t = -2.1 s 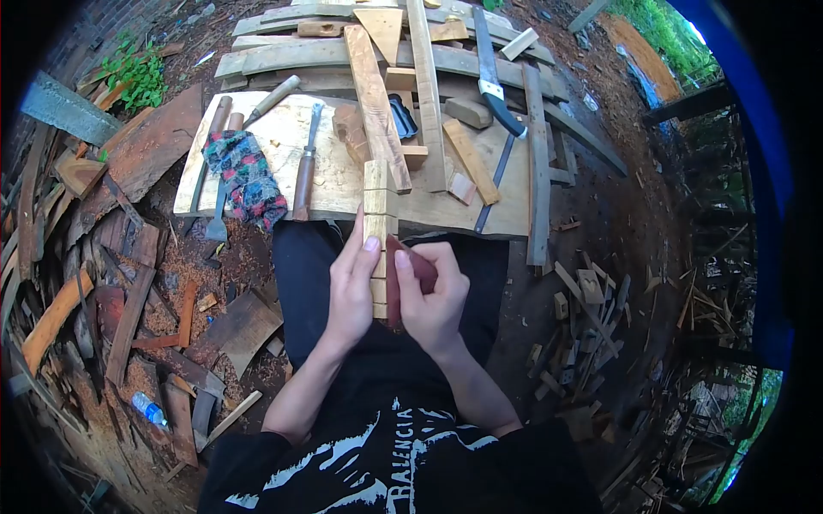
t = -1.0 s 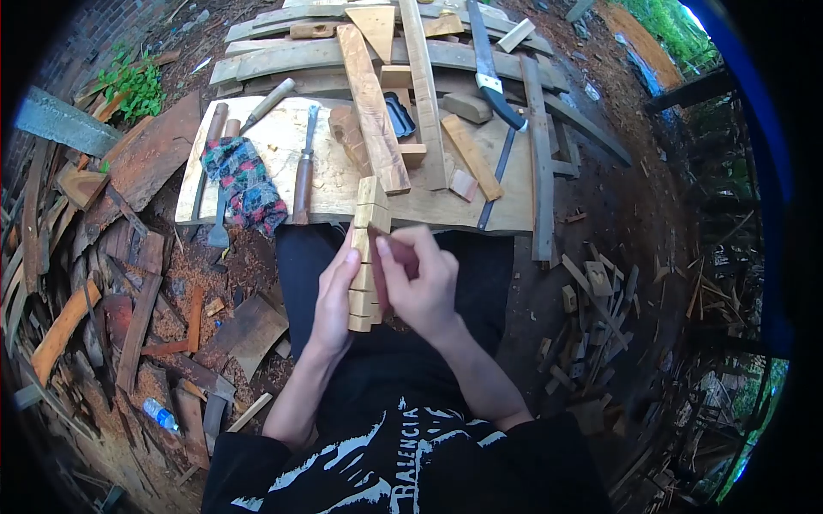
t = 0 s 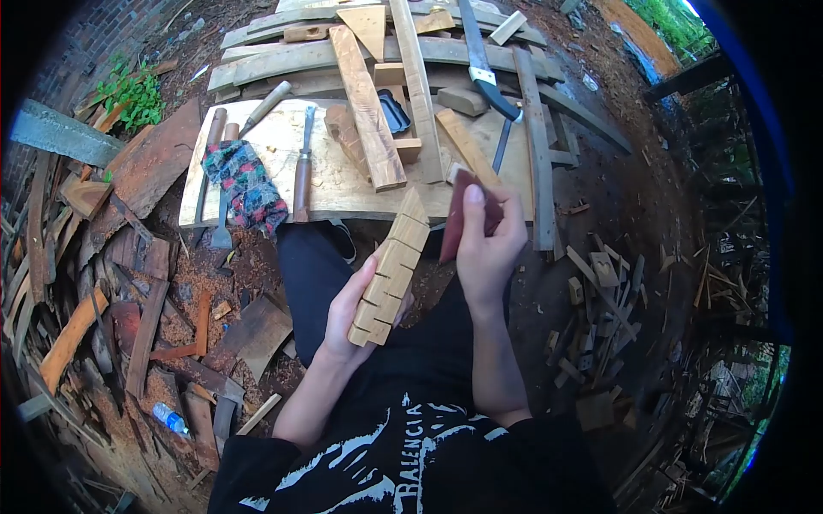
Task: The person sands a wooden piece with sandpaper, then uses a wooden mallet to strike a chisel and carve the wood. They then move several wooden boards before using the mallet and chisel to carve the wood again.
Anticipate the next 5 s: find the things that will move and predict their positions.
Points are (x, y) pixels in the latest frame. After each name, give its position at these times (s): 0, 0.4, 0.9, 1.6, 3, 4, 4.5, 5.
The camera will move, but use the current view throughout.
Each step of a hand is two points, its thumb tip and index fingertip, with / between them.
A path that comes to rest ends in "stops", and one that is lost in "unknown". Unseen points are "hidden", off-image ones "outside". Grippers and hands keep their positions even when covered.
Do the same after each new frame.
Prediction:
notched wooden piece: (391, 267) (382, 242) (396, 243) (386, 228) (383, 235) (413, 260) (382, 219) (415, 228)
dark red sandpaper: (464, 213) (406, 265) (421, 242) (413, 244) (405, 271) (438, 208) (409, 265) (450, 206)
left hand: (369, 257)/(407, 243) (362, 234)/(377, 207) (383, 235)/(390, 207) (370, 223)/(368, 195) (367, 229)/(375, 207) (401, 257)/(401, 225) (369, 215)/(379, 195) (403, 215)/(407, 192)
right hand: (479, 191)/(482, 191) (398, 241)/(412, 243) (410, 221)/(419, 222) (408, 218)/(418, 221) (395, 250)/(406, 252) (437, 187)/(443, 193) (398, 244)/(412, 247) (445, 179)/(451, 184)

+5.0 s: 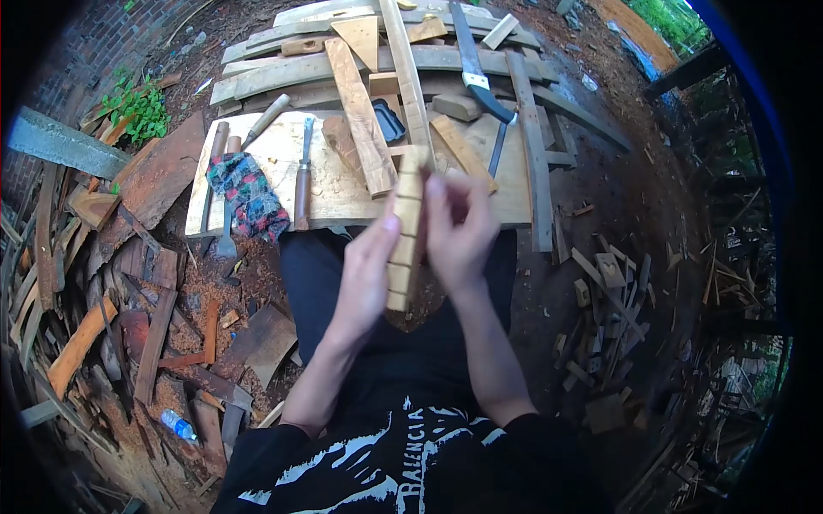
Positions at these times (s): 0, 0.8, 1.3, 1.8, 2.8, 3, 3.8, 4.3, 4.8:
notched wooden piece: (406, 231) (406, 250) (379, 233) (400, 245) (369, 234) (388, 250) (392, 261) (359, 232) (383, 256)
dark red sandpaper: (437, 208) (448, 190) (464, 257) (429, 233) (384, 277) (419, 219) (418, 206) (376, 271) (406, 220)
left hand: (392, 219)/(398, 197) (390, 245)/(395, 215) (353, 224)/(399, 222) (386, 242)/(397, 213) (345, 231)/(368, 209) (371, 243)/(391, 222) (373, 251)/(394, 238) (342, 230)/(366, 216) (367, 245)/(386, 234)
right hand: (431, 182)/(438, 187) (436, 177)/(443, 182) (480, 236)/(478, 236) (424, 206)/(433, 210) (373, 255)/(385, 255) (411, 200)/(423, 202) (410, 202)/(418, 201) (372, 250)/(381, 248) (399, 208)/(405, 205)

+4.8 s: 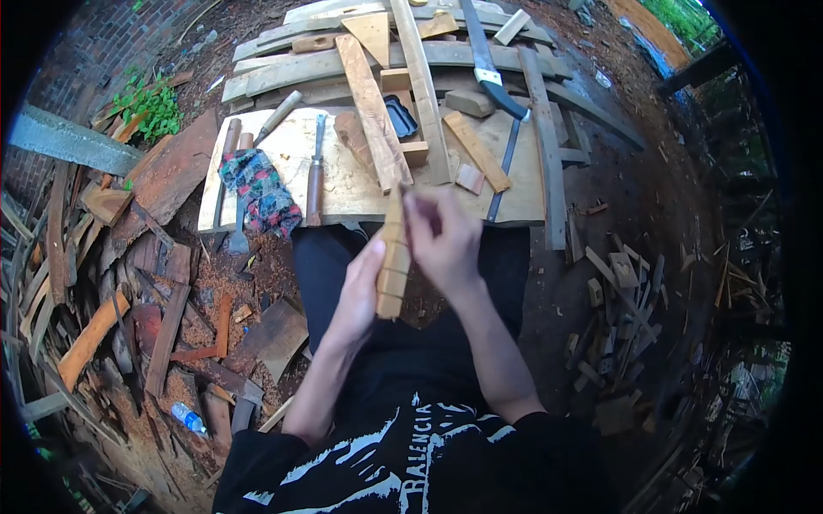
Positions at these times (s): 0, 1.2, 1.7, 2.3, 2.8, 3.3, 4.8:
notched wooden piece: (393, 252) (378, 240) (365, 217) (361, 214) (375, 219) (408, 256) (385, 220)
dark red sandpaper: (417, 216) (413, 222) (376, 287) (444, 228) (408, 269) (453, 229) (379, 285)
left hand: (377, 241)/(398, 230) (355, 225)/(383, 213) (338, 206)/(370, 207) (333, 201)/(378, 218) (349, 212)/(391, 209) (390, 245)/(411, 221) (376, 229)/(399, 217)
right hand: (410, 204)/(416, 201) (398, 207)/(410, 208) (367, 270)/(376, 264) (447, 204)/(451, 203) (399, 255)/(417, 250) (432, 213)/(450, 211) (386, 284)/(380, 278)

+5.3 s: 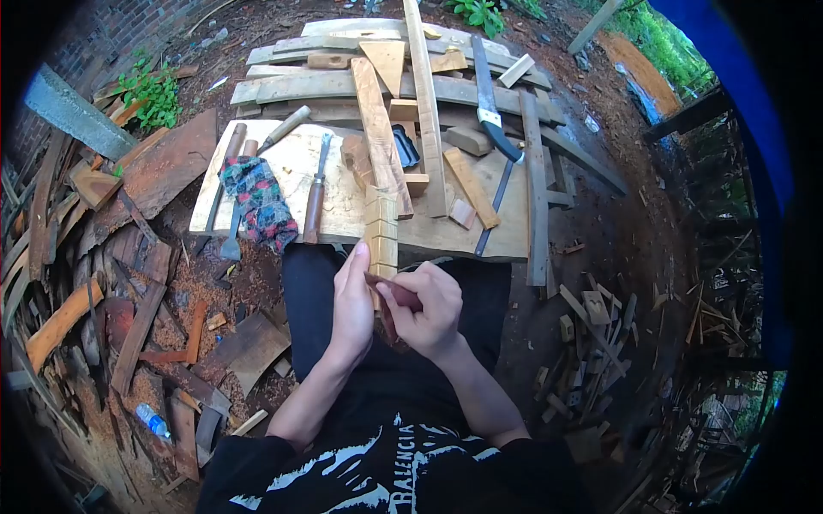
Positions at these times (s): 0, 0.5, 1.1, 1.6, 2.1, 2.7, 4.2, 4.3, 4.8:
notched wooden piece: (382, 247) (364, 252) (382, 258) (391, 270) (419, 278) (416, 282) (398, 273) (417, 291) (385, 261)
dark red sandpaper: (393, 299) (382, 296) (392, 289) (398, 268) (446, 228) (498, 222) (414, 272) (441, 231) (384, 310)
left hand: (358, 247)/(386, 237) (341, 250)/(363, 233) (364, 260)/(383, 241) (374, 260)/(395, 246) (402, 274)/(415, 254) (399, 274)/(426, 261) (385, 256)/(391, 231) (404, 271)/(405, 244) (369, 250)/(380, 228)
right hand: (381, 286)/(396, 284) (368, 286)/(381, 283) (382, 276)/(397, 272) (392, 250)/(405, 250) (426, 218)/(441, 215) (510, 208)/(499, 212) (408, 254)/(418, 253) (432, 222)/(438, 223) (385, 289)/(393, 290)

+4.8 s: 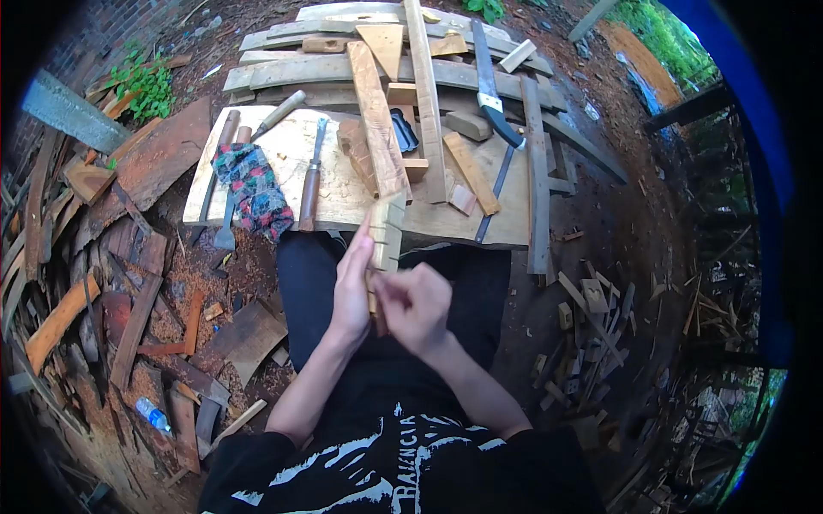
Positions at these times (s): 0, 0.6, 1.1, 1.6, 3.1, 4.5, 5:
notched wooden piece: (383, 249) (376, 242) (343, 230) (351, 209) (359, 203) stops
dark red sandpaper: (383, 301) (393, 268) (485, 202) (518, 179) (513, 175) stops
left hand: (367, 238)/(378, 215) (355, 237)/(365, 212) (335, 226)/(318, 206) (365, 215)/(328, 192) (371, 220)/(343, 203) (373, 214)/(342, 200) (365, 205)/(341, 197)
right hand: (384, 279)/(392, 280) (384, 250)/(393, 245) (491, 186)/(494, 178) (519, 180)/(533, 174) (429, 197)/(424, 184) (429, 200)/(411, 191) (425, 212)/(429, 208)

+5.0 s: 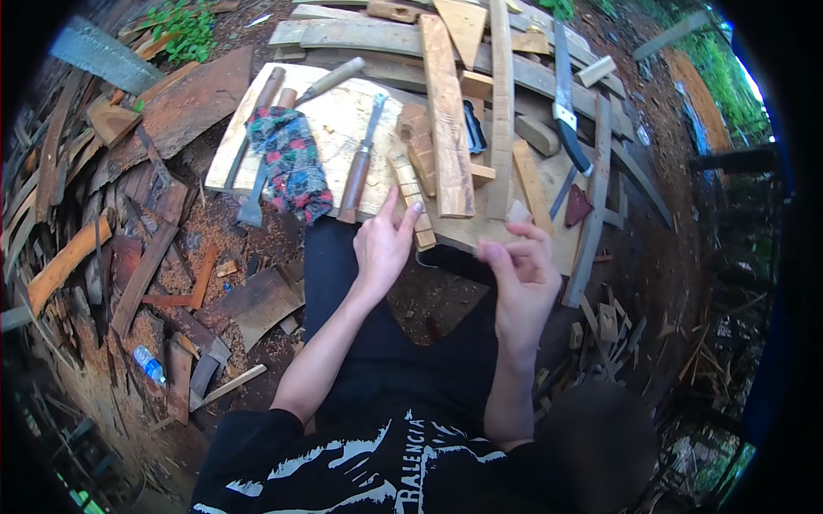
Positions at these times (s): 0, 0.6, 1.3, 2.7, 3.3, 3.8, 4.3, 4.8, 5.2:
chisel with dark round wooden handle: (255, 118) (255, 118) (215, 67) (336, 88) (346, 87) (388, 91) (430, 102) (417, 129) (359, 117)
long orange-brown wooden board: (447, 114) (447, 114) (447, 114) (447, 114) (447, 114) (445, 112) (584, 58) (682, 86) (585, 91)
left hand: (418, 206)/(391, 189) (231, 104)/(225, 97) (218, 53)/(199, 54) (380, 80)/(347, 81) (392, 81)/(357, 77) (427, 106)/(399, 82) (449, 132)/(423, 94) (436, 146)/(413, 110) (387, 125)/(357, 107)
right hand: (493, 244)/(498, 240) (504, 242)/(502, 246) (431, 244)/(448, 250) (416, 240)/(434, 225) (416, 237)/(433, 225) (439, 115)/(486, 114) (563, 80)/(591, 67) (642, 208)/(648, 162) (587, 202)/(595, 170)

